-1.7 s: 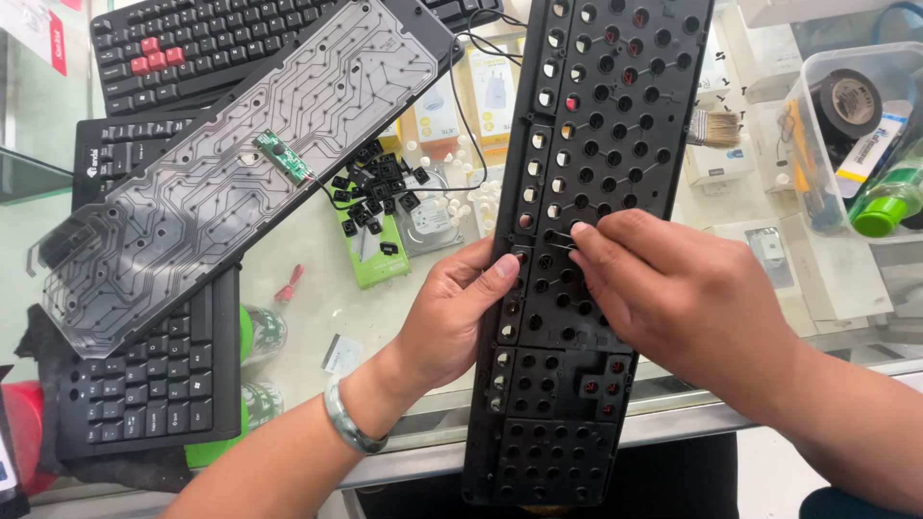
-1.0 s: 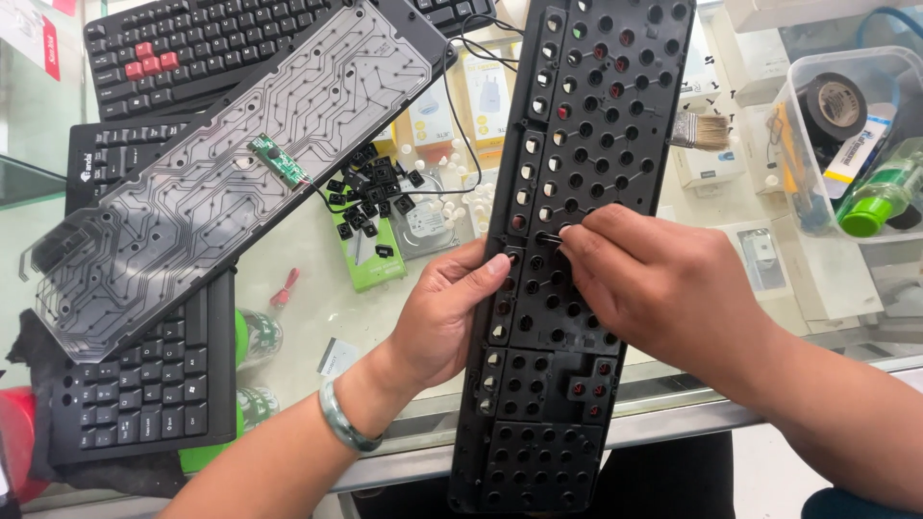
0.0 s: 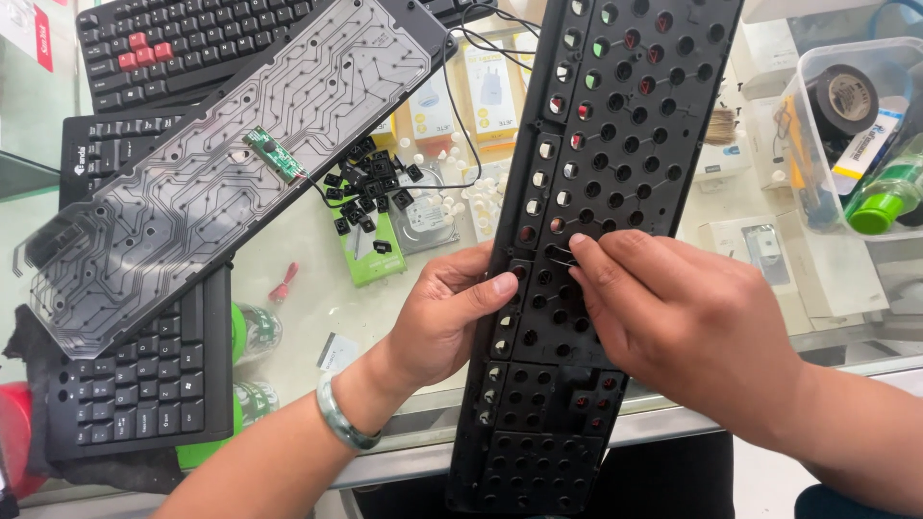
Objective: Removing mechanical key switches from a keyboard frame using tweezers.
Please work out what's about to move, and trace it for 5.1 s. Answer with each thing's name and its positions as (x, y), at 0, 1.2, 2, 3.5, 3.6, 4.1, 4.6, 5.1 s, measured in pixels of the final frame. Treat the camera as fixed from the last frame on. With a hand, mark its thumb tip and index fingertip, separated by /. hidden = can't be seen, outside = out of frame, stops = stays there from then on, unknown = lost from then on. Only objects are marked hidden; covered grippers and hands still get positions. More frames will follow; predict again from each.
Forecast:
black perforated keyboard frame: (596, 213) (565, 203) (572, 198) (579, 198) (580, 199) (586, 212) (569, 222) (577, 213)
curved metal tweezers: (571, 259) (681, 121) (686, 115) (562, 242) (563, 242) (561, 250) (552, 244) (559, 239)
left hand: (512, 280)/(545, 253) (466, 205)/(507, 206) (375, 170)/(361, 118) (503, 246)/(527, 212) (504, 247)/(529, 213) (506, 251)/(536, 225) (503, 238)/(534, 227) (497, 246)/(526, 230)
right hand: (580, 270)/(577, 250) (636, 134)/(626, 107) (638, 123)/(630, 104) (571, 248)/(568, 233) (569, 246)/(569, 234) (576, 244)/(566, 247) (592, 239)/(557, 246) (571, 242)/(568, 238)

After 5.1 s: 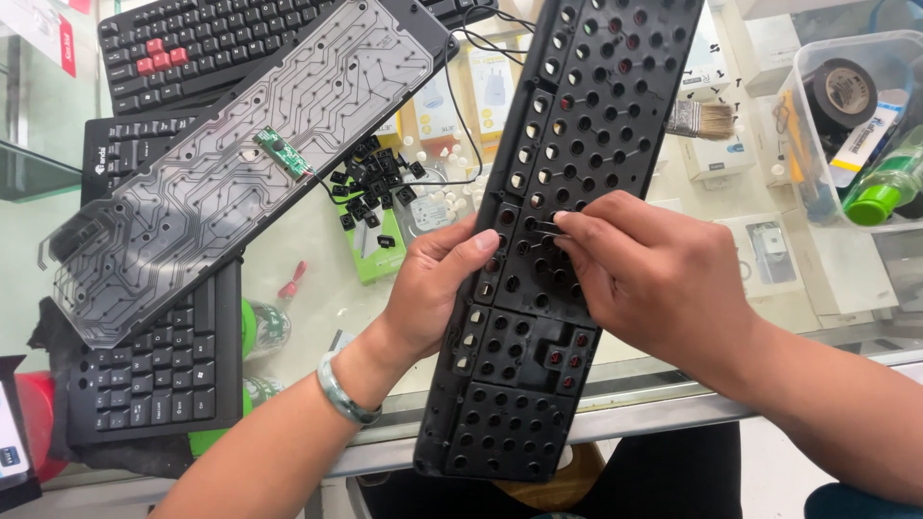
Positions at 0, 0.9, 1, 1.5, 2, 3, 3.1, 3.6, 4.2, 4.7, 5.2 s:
black perforated keyboard frame: (573, 205) (585, 203) (589, 206) (571, 203) (538, 175) (589, 140) (584, 140) (559, 168) (569, 180) stops
curved metal tweezers: (554, 229) (560, 248) (562, 252) (547, 235) (612, 147) (708, 82) (703, 81) (675, 111) (558, 225) stops
left hand: (495, 237)/(523, 222) (510, 258)/(535, 232) (511, 259)/(537, 242) (503, 240)/(530, 227) (461, 219)/(487, 186) (391, 224)/(435, 215) (378, 198)/(422, 178) (500, 240)/(516, 211) (508, 254)/(524, 243) stops
right hand: (565, 232)/(563, 229) (580, 246)/(569, 238) (589, 252)/(570, 244) (570, 231)/(556, 238) (593, 158)/(585, 140) (659, 96)/(655, 78) (653, 98)/(653, 82) (629, 123)/(627, 106) (569, 232)/(565, 210) (569, 235)/(561, 214) (577, 230)/(565, 211)

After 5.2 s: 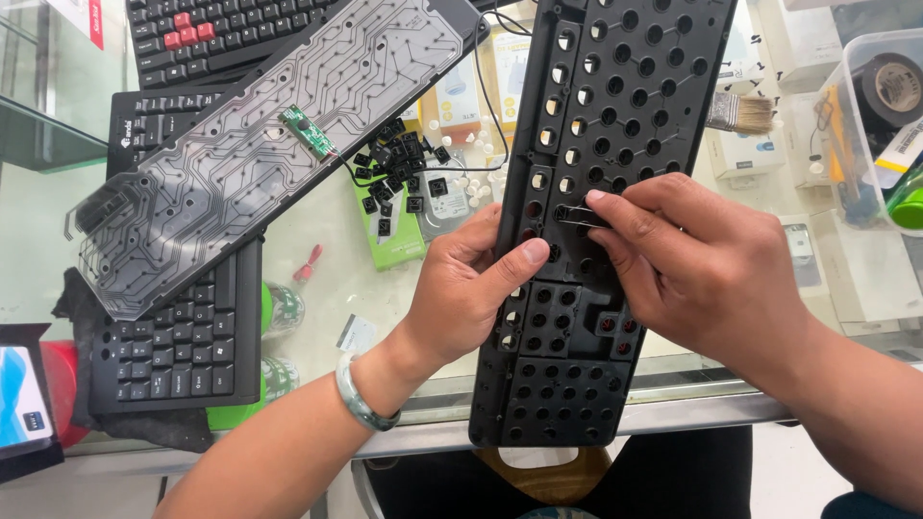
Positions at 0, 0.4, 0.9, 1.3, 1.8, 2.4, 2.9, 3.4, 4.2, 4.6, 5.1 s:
black perforated keyboard frame: (604, 173) (608, 176) (616, 190) (604, 170) (579, 150) (621, 135) (617, 130) (593, 127) (598, 135) (606, 143) (600, 152)
curved metal tweezers: (587, 218) (588, 225) (588, 235) (576, 224) (716, 136) (802, 69) (797, 71) (756, 99) (583, 211) (587, 219) (579, 220)
left hand: (538, 245)/(556, 235) (544, 250)/(558, 237) (547, 258)/(570, 241) (539, 240)/(560, 219) (505, 228)/(523, 208) (396, 137)/(406, 109) (462, 164)/(477, 139) (514, 218)/(543, 188) (522, 227)/(552, 198) (532, 239)/(561, 201) (539, 230)/(567, 208)
right hand: (606, 222)/(595, 201) (603, 226)/(594, 207) (611, 234)/(593, 227) (605, 220)/(582, 220) (641, 143)/(680, 132) (724, 95)/(735, 58) (717, 94)/(725, 44) (728, 89)/(792, 50) (592, 219)/(596, 199) (596, 220)/(595, 205) (599, 211)/(587, 220)

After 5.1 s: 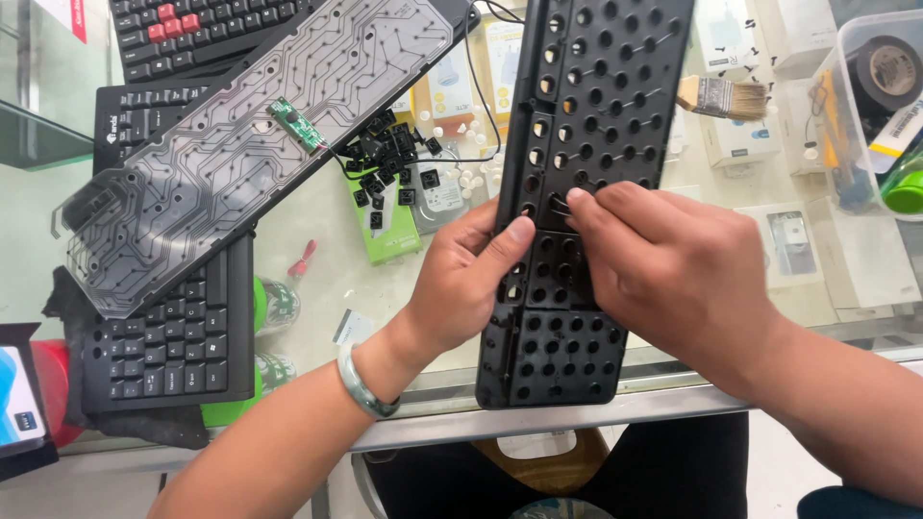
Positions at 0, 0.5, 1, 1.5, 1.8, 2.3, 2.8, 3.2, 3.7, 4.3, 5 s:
black perforated keyboard frame: (588, 141) (579, 134) (590, 121) (592, 118) (603, 111) (603, 114) (584, 109) (586, 112) (589, 116) (578, 123) (606, 79)
curved metal tweezers: (568, 211) (712, 145) (709, 85) (721, 79) (731, 70) (730, 75) (572, 224) (558, 224) (561, 225) (549, 223) (719, 91)
small black keycap: hidden hidden hidden (474, 170) (409, 167) hidden hidden hidden hidden hidden hidden
left hand: (528, 221)/(556, 199) (510, 208)/(538, 190) (479, 187)/(529, 198) (476, 187)/(471, 163) (400, 176)/(404, 161) (525, 222)/(544, 203) (494, 204)/(526, 180) (499, 208)/(532, 189) (502, 208)/(534, 193) (501, 203)/(531, 215) (470, 171)/(490, 149)
right hand: (588, 201)/(576, 211) (645, 126)/(687, 142) (658, 98)/(663, 78) (663, 97)/(672, 73) (673, 88)/(675, 54) (695, 69)/(724, 33) (575, 234)/(580, 216) (565, 231)/(569, 217) (577, 231)/(572, 222) (582, 221)/(565, 236) (668, 96)/(661, 101)

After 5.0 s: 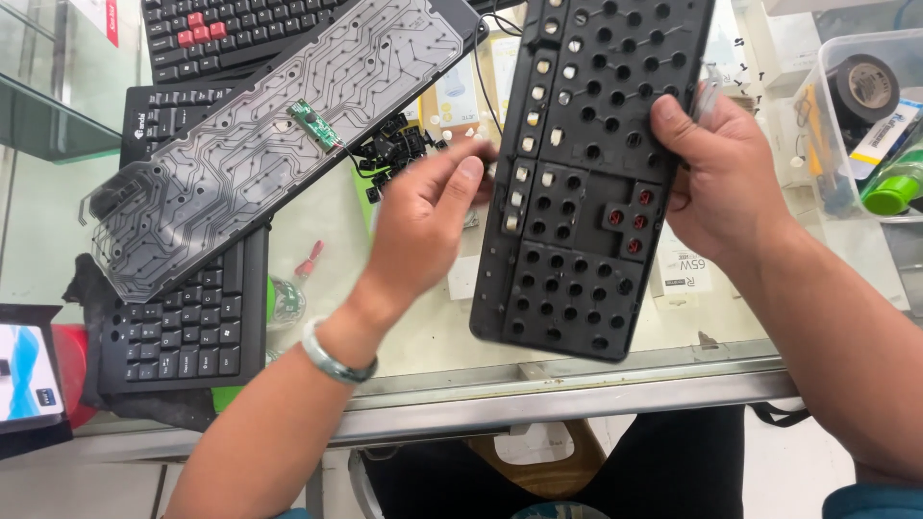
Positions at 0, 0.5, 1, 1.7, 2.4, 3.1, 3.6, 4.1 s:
black perforated keyboard frame: (603, 87) (617, 76) (618, 77) (589, 71) (612, 86) (606, 84) (610, 91) (612, 91)
curved metal tweezers: (705, 98) (724, 87) (723, 82) (573, 196) (569, 208) (566, 206) stops
small black keycap: (486, 161) (415, 142) hidden hidden hidden hidden hidden hidden
left hand: (476, 166)/(495, 147) (402, 146)/(420, 147) (514, 198)/(527, 177) (507, 196)/(529, 174) (517, 206)/(534, 173) (514, 203)/(537, 183) (519, 211)/(536, 178) (525, 210)/(544, 177)
right hand: (659, 102)/(653, 107) (674, 89)/(669, 72) (675, 94)/(663, 72) (570, 202)/(581, 188) (573, 215)/(578, 201) (574, 218)/(575, 200) (584, 220)/(574, 195) (585, 208)/(568, 197)

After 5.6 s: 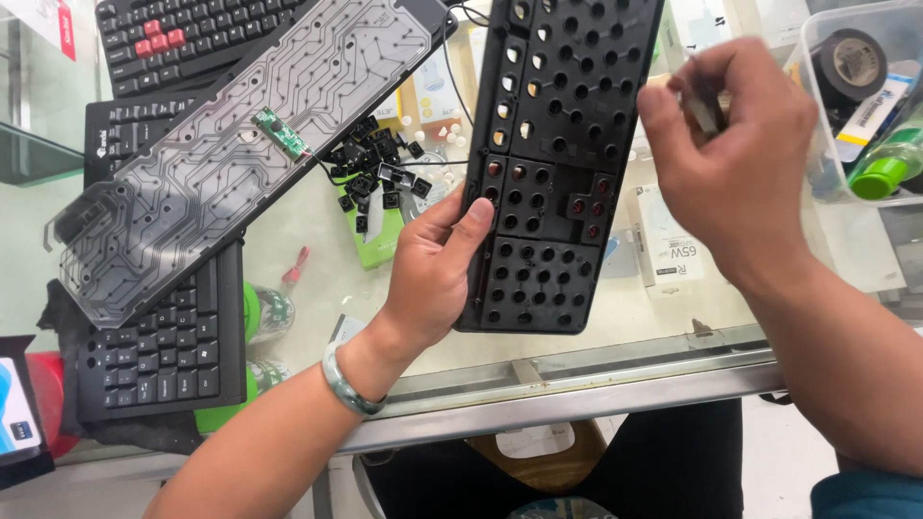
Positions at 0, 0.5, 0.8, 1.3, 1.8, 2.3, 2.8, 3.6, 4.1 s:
black perforated keyboard frame: (570, 81) (613, 31) (655, 24) (648, 27) (635, 26) (612, 37) (592, 46) (585, 63) (575, 62)
curved metal tweezers: (698, 104) (719, 54) (794, 10) (786, 17) (787, 22) (730, 53) (717, 63) (549, 207) (543, 205)
left hand: (484, 204)/(506, 173) (463, 195)/(474, 151) (468, 196)/(470, 151) (473, 199)/(470, 154) (340, 161)/(352, 141) (390, 132)/(380, 104) (479, 202)/(510, 186) (481, 211)/(507, 199) (476, 207)/(502, 197)
right hand: (652, 85)/(684, 100) (673, 54)/(675, 57) (739, 4)/(759, 37) (733, 13)/(747, 35) (735, 14)/(752, 34) (681, 51)/(685, 50) (666, 69)/(674, 67) (557, 208)/(564, 200) (551, 208)/(557, 199)

